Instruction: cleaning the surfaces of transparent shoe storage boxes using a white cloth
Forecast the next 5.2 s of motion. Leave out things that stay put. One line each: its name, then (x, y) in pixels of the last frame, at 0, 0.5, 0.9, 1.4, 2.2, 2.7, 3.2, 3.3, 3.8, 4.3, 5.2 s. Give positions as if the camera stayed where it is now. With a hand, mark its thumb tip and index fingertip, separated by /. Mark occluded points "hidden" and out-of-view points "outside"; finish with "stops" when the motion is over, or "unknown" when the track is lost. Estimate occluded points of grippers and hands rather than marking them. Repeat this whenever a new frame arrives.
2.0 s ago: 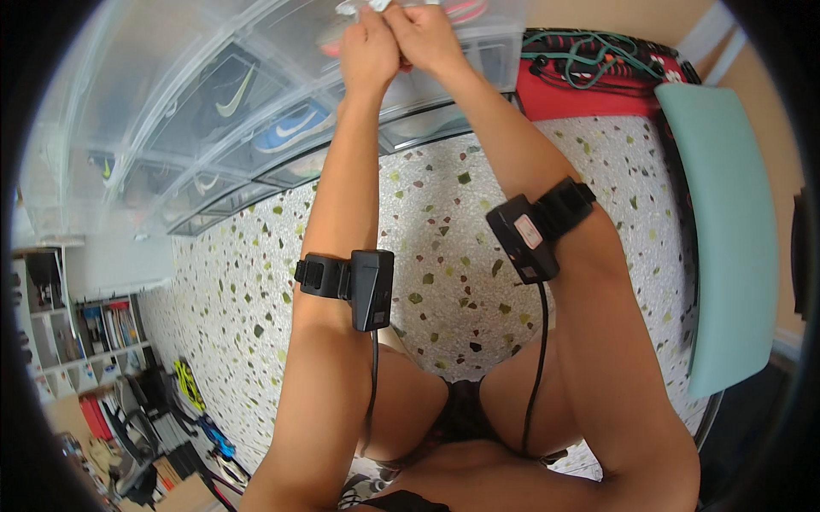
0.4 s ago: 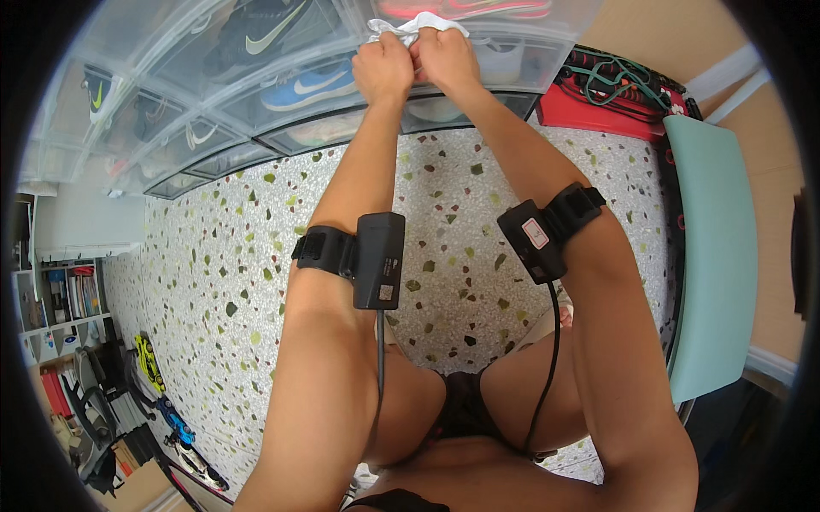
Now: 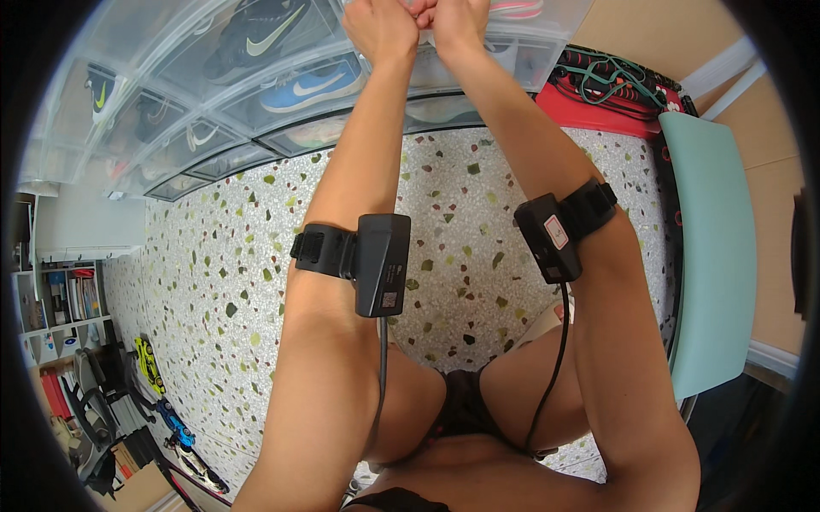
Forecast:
white cloth: (413, 4) (402, 16) (426, 21) (422, 28) (415, 49) (408, 44) (407, 77) (405, 77) (405, 31) (408, 51) (407, 41)
left hand: outside (377, 7)/(378, 26) (391, 4)/(421, 34) (392, 26)/(404, 50) (399, 50)/(402, 67) (389, 37)/(391, 60) (401, 72)/(402, 83) (396, 72)/(399, 84) (384, 28)/(391, 46) (388, 52)/(388, 68) (388, 30)/(390, 49)
right hand: outside (429, 1)/(407, 19) (448, 2)/(428, 19) (429, 22)/(417, 44) (413, 50)/(420, 69) (403, 42)/(411, 63) (406, 68)/(411, 87) (404, 70)/(411, 84) (415, 26)/(409, 43) (409, 44)/(409, 65) (409, 35)/(409, 49)

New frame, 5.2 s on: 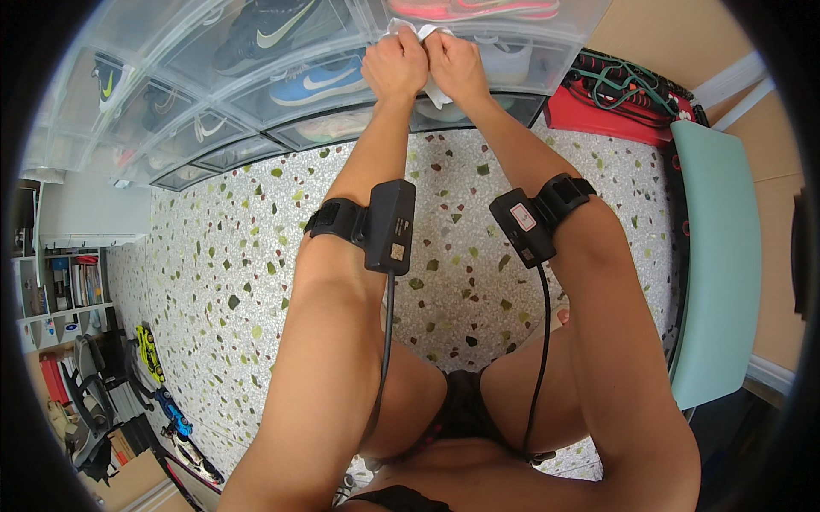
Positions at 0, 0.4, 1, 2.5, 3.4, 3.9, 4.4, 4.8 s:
white cloth: (425, 38) (426, 52) (432, 55) (473, 58) (487, 36) (476, 61) (491, 40) (489, 47)
left hand: (406, 26)/(407, 46) (408, 40)/(410, 60) (418, 50)/(423, 64) (465, 52)/(456, 62) (478, 33)/(477, 54) (478, 63)/(473, 66) (481, 41)/(476, 51) (478, 44)/(470, 55)
right hand: (427, 32)/(427, 46) (425, 43)/(424, 62) (430, 56)/(434, 69) (470, 59)/(468, 68) (489, 39)/(488, 48) (482, 61)/(483, 68) (493, 42)/(493, 46) (490, 45)/(490, 54)

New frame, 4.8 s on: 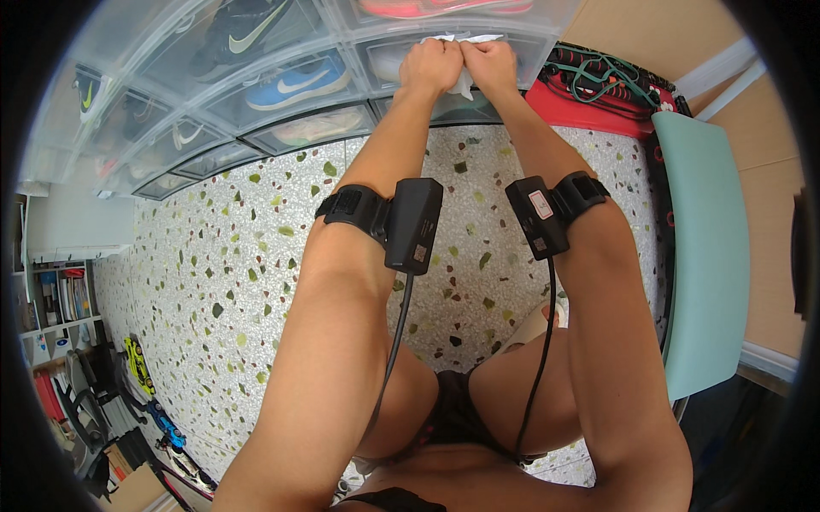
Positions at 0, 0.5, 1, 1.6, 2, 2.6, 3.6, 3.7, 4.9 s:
white cloth: (461, 42) (458, 62) (476, 67) (504, 62) (505, 65) (544, 21) (522, 66) stops
left hand: (450, 40)/(442, 51) (445, 47)/(443, 56) (474, 55)/(465, 63) (513, 63)/(506, 64) (500, 51)/(492, 64) (535, 19)/(523, 28) (523, 60)/(513, 67) (519, 60)/(508, 63) (523, 61)/(517, 69)
right hand: (462, 41)/(463, 50) (453, 47)/(454, 61) (480, 53)/(477, 67) (508, 70)/(511, 75) (510, 55)/(505, 64) (547, 19)/(541, 23) (535, 65)/(528, 70) (532, 64)/(524, 70) (537, 59)/(528, 69)

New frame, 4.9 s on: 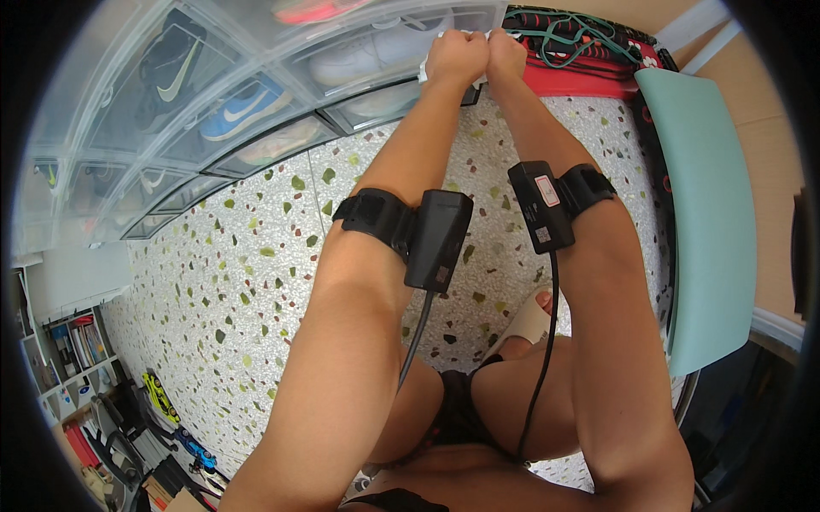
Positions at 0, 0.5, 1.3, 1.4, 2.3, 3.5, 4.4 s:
white cloth: (477, 38) (484, 26) hidden hidden (452, 37) (348, 62) (286, 36)
left hand: (478, 34)/(473, 43) (480, 23)/(477, 29) outside outside (450, 41)/(448, 47) (346, 70)/(347, 75) (287, 42)/(288, 46)
right hand: (496, 28)/(488, 40) (499, 24)/(491, 32) outside outside (460, 35)/(463, 45) (355, 62)/(362, 64) (303, 31)/(310, 31)

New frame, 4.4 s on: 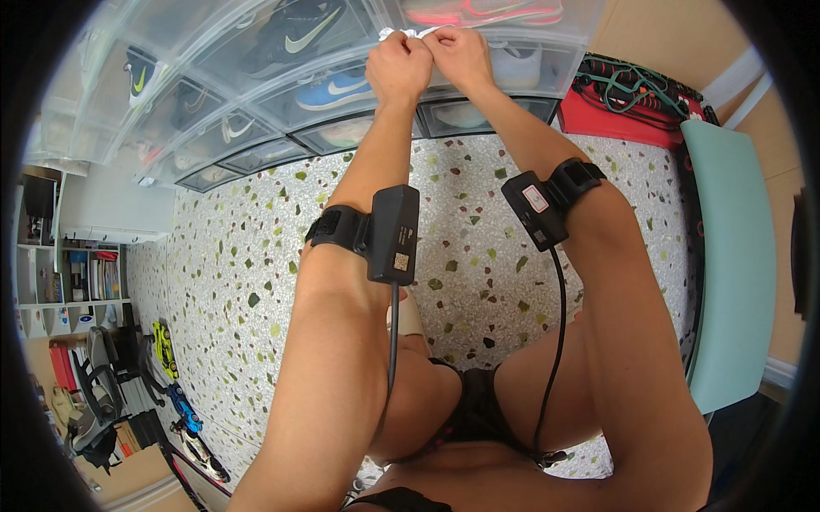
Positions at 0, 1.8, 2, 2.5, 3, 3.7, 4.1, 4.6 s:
white cloth: (410, 33) (419, 33) (403, 45) (507, 78) (547, 67) (540, 87) (551, 101) (524, 106)
left hand: (411, 38)/(408, 42) (427, 32)/(424, 44) (413, 41)/(409, 52) (501, 66)/(490, 70) (542, 61)/(538, 69) (545, 91)/(537, 96) (553, 107)/(545, 108) (543, 118)/(541, 105)
right hand: (426, 33)/(428, 35) (439, 37)/(440, 39) (427, 48)/(432, 52) (502, 68)/(497, 69) (549, 64)/(543, 66) (550, 85)/(551, 96) (558, 104)/(558, 110) (553, 101)/(547, 105)

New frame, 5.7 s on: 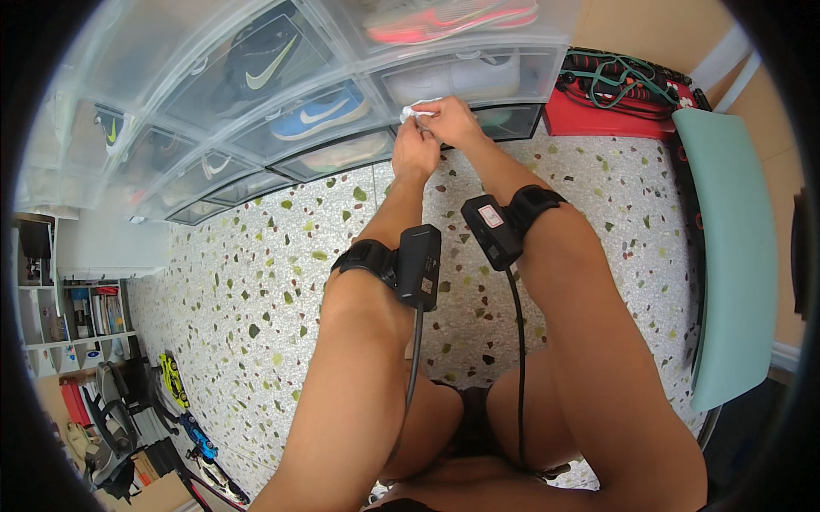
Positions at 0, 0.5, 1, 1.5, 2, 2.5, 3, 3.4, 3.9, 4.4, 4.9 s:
white cloth: (413, 114) (423, 112) (507, 93) (522, 71) (531, 32) (515, 11) (463, 25) (419, 37) (380, 38) (396, 37) (433, 31)
left hand: (423, 122)/(413, 113) (442, 114)/(435, 119) (508, 103)/(500, 94) (532, 89)/(526, 74) (551, 67)/(548, 38) (531, 55)/(526, 17) (479, 54)/(463, 28) (421, 60)/(400, 37) (433, 58)/(401, 32) (452, 56)/(419, 32) (500, 52)/(473, 22)
right hand: (418, 114)/(413, 104) (433, 113)/(429, 105) (508, 100)/(507, 94) (528, 72)/(524, 69) (552, 39)/(556, 34) (538, 14)/(547, 3) (471, 21)/(466, 15) (395, 43)/(393, 37) (390, 41)/(388, 34) (412, 39)/(412, 38) (472, 24)/(468, 23)

